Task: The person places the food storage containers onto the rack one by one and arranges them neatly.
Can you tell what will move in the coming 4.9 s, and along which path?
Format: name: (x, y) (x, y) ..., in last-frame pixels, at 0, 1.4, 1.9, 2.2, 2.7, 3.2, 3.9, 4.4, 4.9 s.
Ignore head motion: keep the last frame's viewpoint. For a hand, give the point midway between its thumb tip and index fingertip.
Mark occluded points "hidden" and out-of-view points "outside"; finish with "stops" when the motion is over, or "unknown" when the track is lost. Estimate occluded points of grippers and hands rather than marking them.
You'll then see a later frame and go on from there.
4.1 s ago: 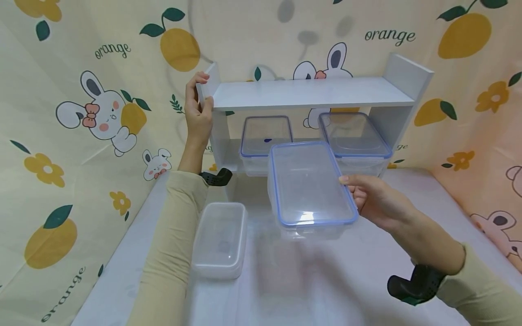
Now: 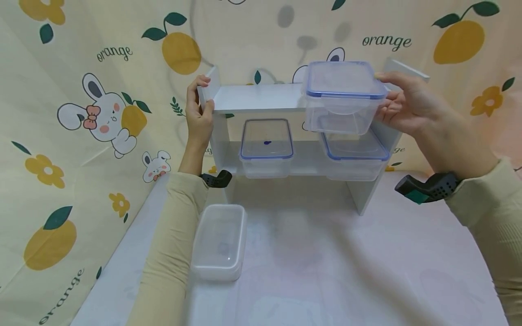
clear rectangular container with blue-rimmed lid: hidden hidden (343, 83) (344, 83) (346, 82) (346, 82) (345, 81) (355, 78) (362, 78)

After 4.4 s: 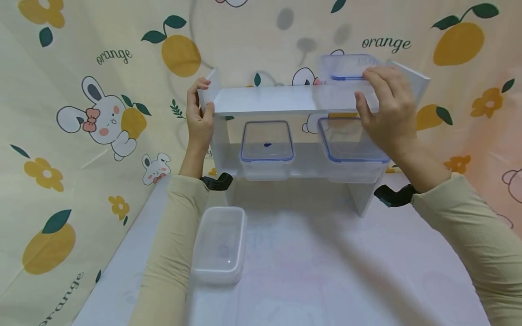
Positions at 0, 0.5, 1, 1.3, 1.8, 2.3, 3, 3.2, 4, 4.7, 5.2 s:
clear rectangular container with blue-rimmed lid: (355, 81) (362, 80) stops
right hand: (365, 80) (378, 80) (383, 81) (376, 97) (359, 124) (330, 160) (307, 195) (297, 205) (266, 226) (253, 238) (244, 248)

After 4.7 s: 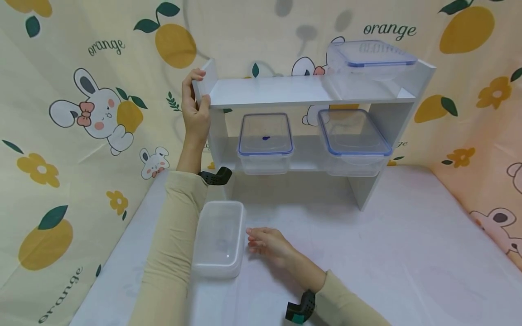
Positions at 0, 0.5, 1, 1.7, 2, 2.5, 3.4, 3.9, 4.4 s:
clear container with white lid: (218, 239) (218, 239) (220, 240) (223, 242) (225, 241) (236, 241) (246, 238) (252, 234) (255, 236)
right hand: (252, 232) (243, 242) (244, 242) (248, 245) (251, 245) (260, 243) (273, 242) (280, 238) (283, 241)

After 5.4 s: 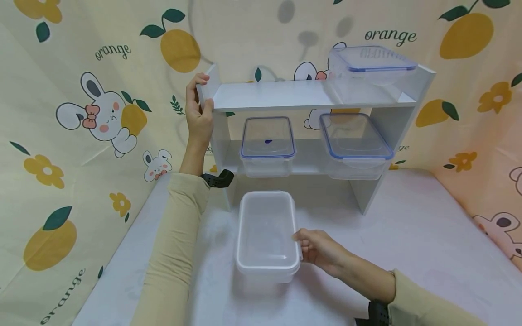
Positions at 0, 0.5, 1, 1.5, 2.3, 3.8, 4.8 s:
clear container with white lid: (268, 235) (271, 232) (273, 229) (274, 225) (280, 213) (292, 186) (293, 162)
right hand: (296, 241) (300, 238) (304, 234) (307, 230) (314, 216) (331, 180) (333, 153)

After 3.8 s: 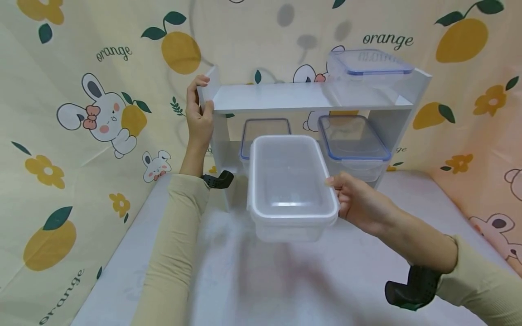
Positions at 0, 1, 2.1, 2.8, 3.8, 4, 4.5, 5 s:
clear container with white lid: (291, 187) (292, 163) (292, 138) (287, 117) (274, 104) (273, 101) (271, 93) (269, 88)
right hand: (330, 181) (331, 154) (334, 120) (328, 95) (309, 87) (308, 82) (310, 70) (305, 70)

